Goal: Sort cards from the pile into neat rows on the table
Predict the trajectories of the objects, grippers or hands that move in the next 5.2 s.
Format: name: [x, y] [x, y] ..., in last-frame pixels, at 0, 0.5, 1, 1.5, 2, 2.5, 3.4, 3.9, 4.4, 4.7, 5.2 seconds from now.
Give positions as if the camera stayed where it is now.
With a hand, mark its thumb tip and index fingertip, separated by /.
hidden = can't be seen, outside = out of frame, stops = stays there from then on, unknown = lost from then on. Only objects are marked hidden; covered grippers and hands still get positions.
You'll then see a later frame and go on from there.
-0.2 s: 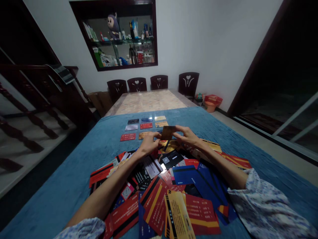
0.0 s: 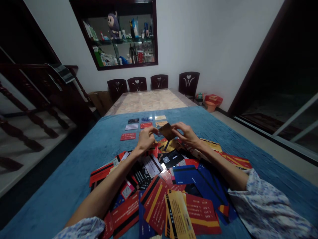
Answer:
shiny gold card: [167, 131] [170, 138] [166, 140] [164, 137] [159, 134] [149, 132] [146, 135] stops
left hand: [151, 136]/[159, 133] [161, 140]/[165, 136] [157, 139]/[162, 137] [155, 137]/[160, 135] [153, 140]/[154, 132] [145, 137]/[145, 132] [140, 139]/[140, 138] [139, 139]/[140, 138] [142, 138]/[147, 134] [158, 139]/[162, 135] [187, 143]/[191, 141]
right hand: [172, 130]/[170, 131] [169, 134]/[168, 134] [169, 142]/[166, 135] [171, 140]/[167, 132] [165, 138]/[161, 128] [156, 136]/[154, 130] [152, 139]/[151, 135] [152, 138]/[152, 135] [169, 131]/[166, 127] [183, 132]/[180, 131] [208, 141]/[203, 137]

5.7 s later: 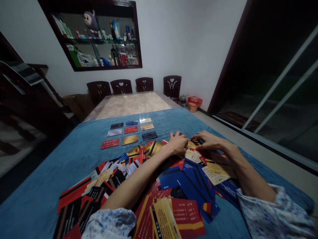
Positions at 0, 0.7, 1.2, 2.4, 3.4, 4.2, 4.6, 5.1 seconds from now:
yellow card with black stripe: [193, 144] [194, 143] [190, 135] [187, 131] [184, 135] [184, 131] [176, 128] [157, 124]
left hand: [186, 147]/[186, 148] [186, 146]/[183, 148] [176, 137]/[180, 139] [172, 135]/[176, 136] [173, 133]/[176, 133] [176, 136]/[177, 131] [168, 134]/[170, 128] [153, 132]/[153, 128]
right hand: [196, 148]/[190, 141] [192, 147]/[188, 143] [194, 139]/[190, 141] [189, 132]/[186, 132] [187, 133]/[183, 130] [188, 135]/[182, 127] [180, 134]/[179, 125] [164, 130]/[163, 127]

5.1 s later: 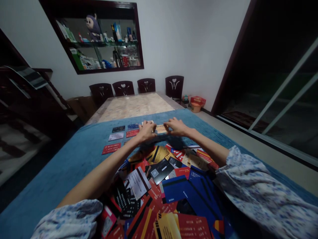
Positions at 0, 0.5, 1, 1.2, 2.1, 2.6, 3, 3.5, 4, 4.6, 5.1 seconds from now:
yellow card with black stripe: [160, 129] [150, 127] stops
yellow card with black stripe: [230, 185] [230, 185] [230, 185] [230, 185] [230, 185] [230, 185] [230, 185] [230, 185] [239, 186] [221, 167] [212, 159]
left hand: [156, 136]/[156, 131] [145, 134]/[146, 132] [143, 135]/[146, 133] [143, 135]/[146, 132] [144, 135]/[146, 132] [148, 133]/[150, 130] [167, 141]/[172, 138] [212, 169]/[215, 165] [230, 185]/[224, 181] [210, 167]/[205, 165] [200, 156]/[199, 159]
right hand: [167, 134]/[166, 130] [156, 132]/[154, 128] [156, 133]/[153, 129] [156, 133]/[154, 130] [160, 130]/[156, 125] [177, 132]/[173, 129] [197, 141]/[192, 139] [229, 167]/[222, 161] [238, 181]/[225, 167] [222, 172]/[212, 159] [215, 160]/[209, 159]

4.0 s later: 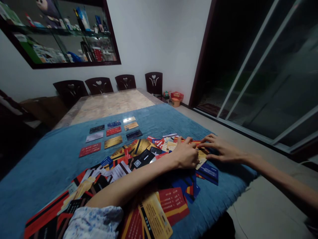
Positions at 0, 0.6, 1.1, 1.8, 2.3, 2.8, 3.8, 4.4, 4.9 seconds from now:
yellow card with black stripe: [201, 158] [189, 147] [182, 142] [171, 132] [169, 131] [171, 126] [172, 130] [172, 128] [172, 126]
left hand: [199, 160]/[195, 159] [184, 150]/[181, 150] [177, 143]/[176, 146] [161, 134]/[165, 135] [160, 133]/[164, 134] [162, 132]/[165, 130] [164, 130]/[169, 128] [164, 131]/[168, 126] [164, 130]/[167, 124]
right hand: [204, 156]/[196, 149] [193, 152]/[186, 144] [187, 144]/[184, 144] [179, 132]/[175, 133] [174, 132]/[172, 133] [175, 126]/[173, 126] [176, 129]/[172, 125] [177, 130]/[172, 124] [176, 129]/[173, 120]

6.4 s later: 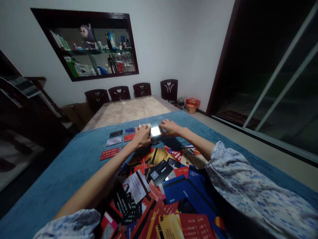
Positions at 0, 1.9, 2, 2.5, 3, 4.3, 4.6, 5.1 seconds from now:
yellow card with black stripe: [156, 131] [147, 131] stops
blue card with white text: [236, 194] [236, 194] [236, 194] [236, 194] [236, 194] [211, 157] [206, 153] [202, 149]
left hand: [151, 137]/[151, 134] [144, 139]/[143, 135] [143, 139]/[143, 135] [149, 133]/[151, 129] [176, 138]/[179, 138] [206, 161]/[206, 157] [200, 155]/[200, 153] [198, 153]/[195, 151]
right hand: [162, 135]/[162, 132] [153, 134]/[151, 131] [153, 133]/[152, 130] [164, 128]/[161, 127] [184, 132]/[182, 133] [214, 154]/[211, 154] [207, 161]/[205, 153] [201, 154]/[199, 149]

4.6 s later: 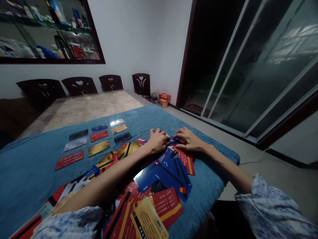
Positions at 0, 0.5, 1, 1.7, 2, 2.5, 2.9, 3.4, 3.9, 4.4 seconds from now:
blue card with white text: [173, 141] [170, 138] [170, 136] [168, 133] [168, 133] [167, 131] [165, 130] [163, 133] [153, 135] [131, 136]
left hand: [169, 143]/[169, 141] [167, 142]/[166, 141] [163, 137]/[166, 140] [159, 136]/[167, 130] [159, 136]/[167, 129] [158, 134]/[165, 127] [157, 135]/[161, 126] [154, 140]/[158, 130] [145, 143]/[147, 131] [123, 145]/[126, 135]
right hand: [174, 146]/[173, 141] [170, 142]/[168, 138] [173, 133]/[173, 136] [176, 134]/[170, 130] [175, 133]/[169, 129] [172, 135]/[169, 127] [171, 135]/[167, 126] [166, 138]/[164, 127] [158, 139]/[154, 130] [138, 140]/[134, 132]

